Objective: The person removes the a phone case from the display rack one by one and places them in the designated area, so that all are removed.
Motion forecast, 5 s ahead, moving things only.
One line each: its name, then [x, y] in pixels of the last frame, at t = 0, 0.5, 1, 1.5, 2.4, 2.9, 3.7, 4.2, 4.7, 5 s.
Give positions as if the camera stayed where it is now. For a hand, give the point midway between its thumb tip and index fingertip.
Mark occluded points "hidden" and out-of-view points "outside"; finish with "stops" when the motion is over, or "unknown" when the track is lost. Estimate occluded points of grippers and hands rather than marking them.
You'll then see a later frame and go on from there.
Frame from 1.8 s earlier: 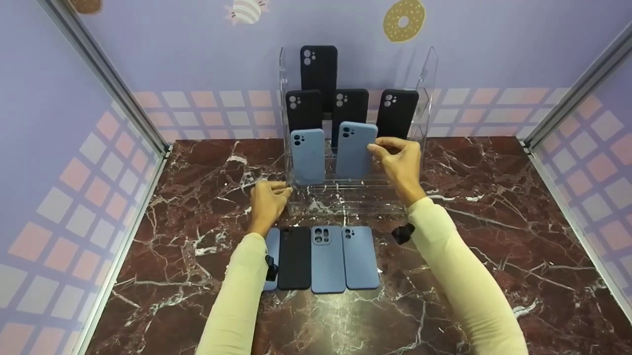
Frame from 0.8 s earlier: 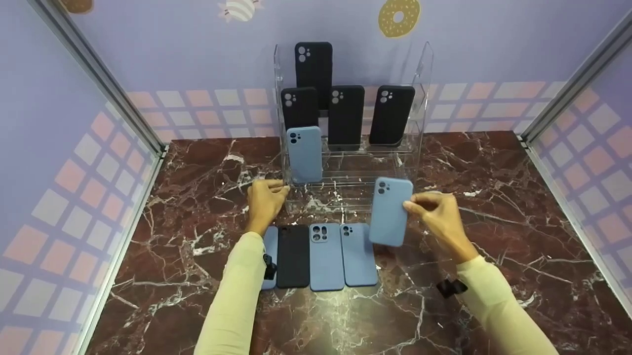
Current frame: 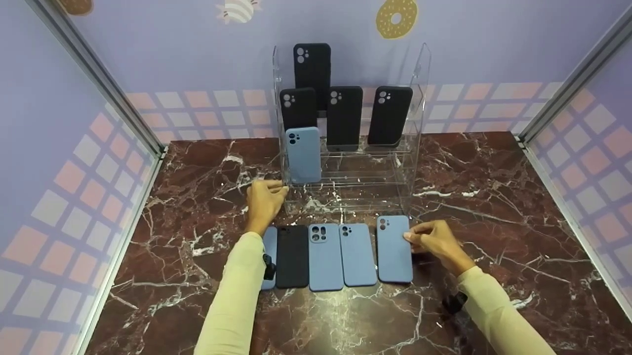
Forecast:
light blue phone case: [394, 248] [391, 250] [386, 251] [382, 251] [377, 255] stops
right hand: [402, 231] [395, 234] [392, 234] [389, 235] [356, 195] [327, 172] [314, 154] [311, 155] [312, 155] [318, 151]

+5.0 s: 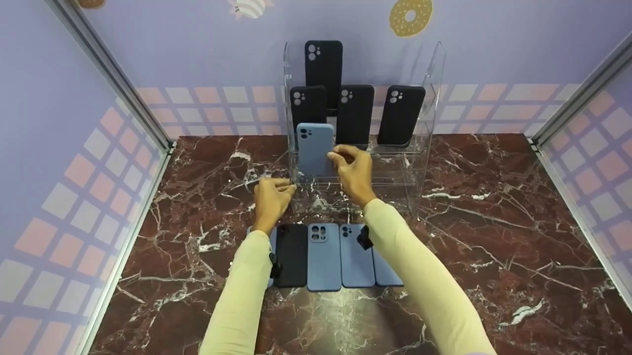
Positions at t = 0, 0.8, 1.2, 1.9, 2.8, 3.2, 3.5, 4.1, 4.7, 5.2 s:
light blue phone case: [385, 266] [385, 266] [385, 266] [385, 266] [385, 266] [385, 266] [388, 255] [383, 255] stops
light blue phone case: [315, 150] [377, 177] [411, 200] [435, 237] [426, 251] [422, 252] [419, 253] stops
light blue phone case: [273, 248] [273, 248] [273, 248] [273, 248] [273, 248] [273, 248] [249, 233] stops
right hand: [326, 150] [387, 180] [421, 205] [444, 236] [433, 246] [429, 248] [426, 248] [426, 246] [438, 184] [430, 119]

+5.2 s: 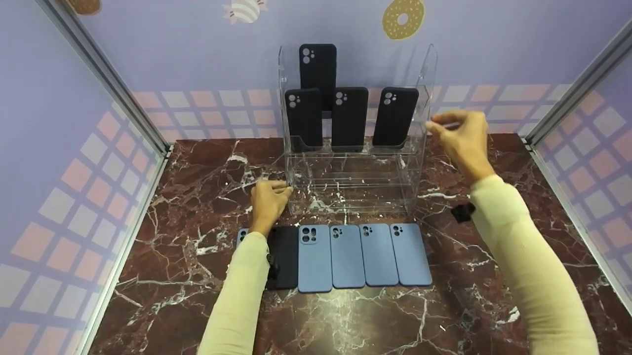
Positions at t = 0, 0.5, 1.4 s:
right hand: [423, 120] [414, 90] [411, 92]

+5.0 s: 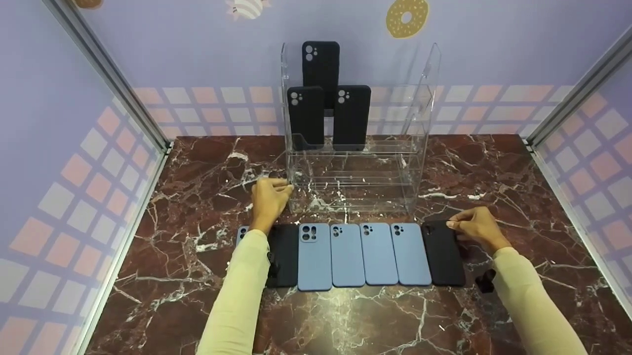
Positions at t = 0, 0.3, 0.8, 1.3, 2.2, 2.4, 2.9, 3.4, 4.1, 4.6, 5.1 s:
black phone case: [352, 114] [352, 114] [352, 114] [352, 114] [352, 114] [352, 114] [352, 114] [352, 114] [352, 116] [358, 109] [389, 106]
right hand: [444, 219] [442, 219] [437, 219] [440, 216] [392, 141] [378, 133] [363, 116] [361, 114] [360, 118] [367, 110] [398, 110]

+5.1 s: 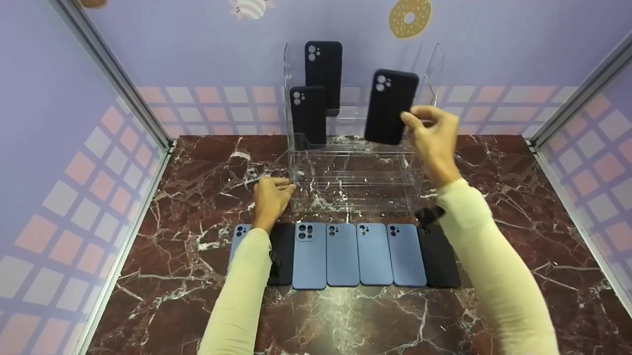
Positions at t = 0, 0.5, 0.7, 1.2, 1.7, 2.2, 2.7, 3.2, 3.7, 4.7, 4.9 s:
light blue phone case: [407, 254] [407, 254] [407, 254] [407, 254] [407, 254] [404, 255] [394, 255] stops
black phone case: [438, 256] [438, 256] [438, 256] [438, 256] [438, 256] [436, 256] [426, 255] [425, 255] [425, 255] hidden hidden
black phone case: [391, 106] [440, 178] [461, 201] [482, 240] [476, 252] [469, 255] [460, 255] stops
light blue phone case: [238, 241] [238, 241] [238, 241] [238, 241] [238, 241] [236, 243] [229, 252] stops
right hand: [400, 110] [451, 179] [473, 200] [492, 235] [483, 246] [477, 249] [468, 250] [461, 243] [412, 208] [326, 126] [324, 121]

